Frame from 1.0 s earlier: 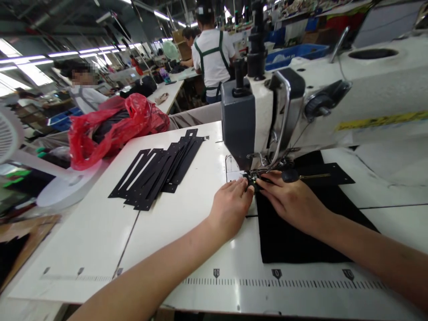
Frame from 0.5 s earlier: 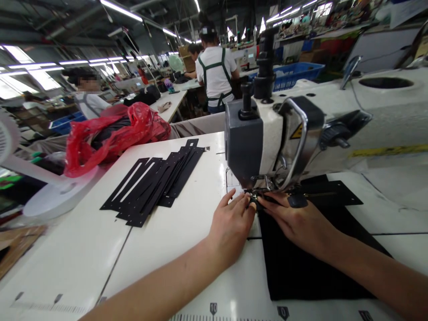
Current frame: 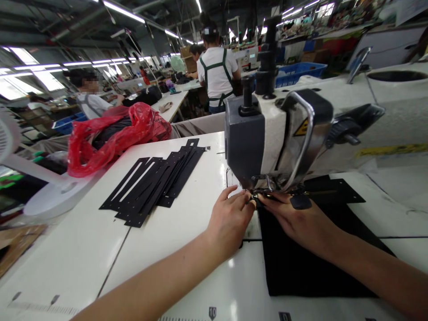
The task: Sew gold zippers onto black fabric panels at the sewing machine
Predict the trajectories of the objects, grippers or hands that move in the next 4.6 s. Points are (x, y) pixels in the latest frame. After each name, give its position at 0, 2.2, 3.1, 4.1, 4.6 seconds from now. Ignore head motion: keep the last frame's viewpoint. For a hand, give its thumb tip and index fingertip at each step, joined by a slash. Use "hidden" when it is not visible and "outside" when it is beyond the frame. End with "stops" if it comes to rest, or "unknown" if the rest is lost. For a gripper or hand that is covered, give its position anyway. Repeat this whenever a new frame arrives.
black fabric panel with gold zipper: (314, 234) (291, 254) (307, 258) (306, 262) (309, 261)
left hand: (251, 205)/(256, 206) (249, 240)/(254, 224) (276, 216)/(273, 214) (251, 238)/(251, 247) (251, 224)/(253, 230)

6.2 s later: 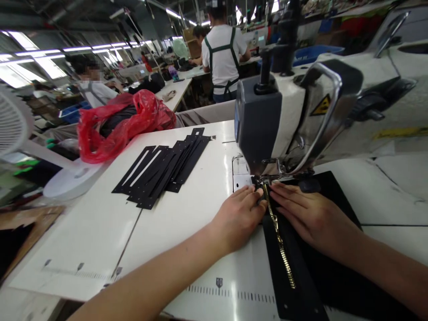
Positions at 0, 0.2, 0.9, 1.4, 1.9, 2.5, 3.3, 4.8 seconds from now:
black fabric panel with gold zipper: (321, 250) (321, 249) (318, 235) (322, 232) (318, 227) (334, 248) (322, 227) (305, 197)
left hand: (265, 208)/(269, 202) (266, 209)/(270, 203) (267, 203)/(273, 198) (268, 242)/(275, 233) (283, 283)/(280, 249) (279, 291)/(290, 270) (275, 236)/(275, 221) (268, 198)/(271, 199)
right hand: (283, 207)/(270, 195) (285, 208)/(271, 194) (299, 190)/(284, 181) (282, 232)/(271, 222) (295, 250)/(290, 260) (306, 290)/(280, 273) (289, 232)/(272, 206) (276, 179)/(280, 187)

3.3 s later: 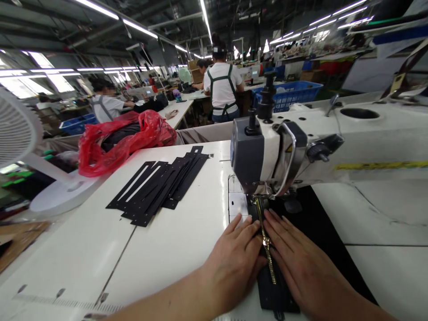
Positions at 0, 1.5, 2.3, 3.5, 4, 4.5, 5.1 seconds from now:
black fabric panel with gold zipper: (308, 245) (293, 216) (294, 214) (283, 206) (283, 200) stops
left hand: (266, 255)/(266, 240) (259, 217)/(262, 218) (254, 231)/(259, 226) (253, 215)/(256, 216) (252, 211)/(254, 214) stops
right hand: (279, 251)/(263, 225) (267, 198)/(271, 206) (271, 238)/(257, 226) (277, 214)/(259, 208) (274, 209)/(258, 208) (271, 208)/(260, 205) (269, 209)/(258, 206)

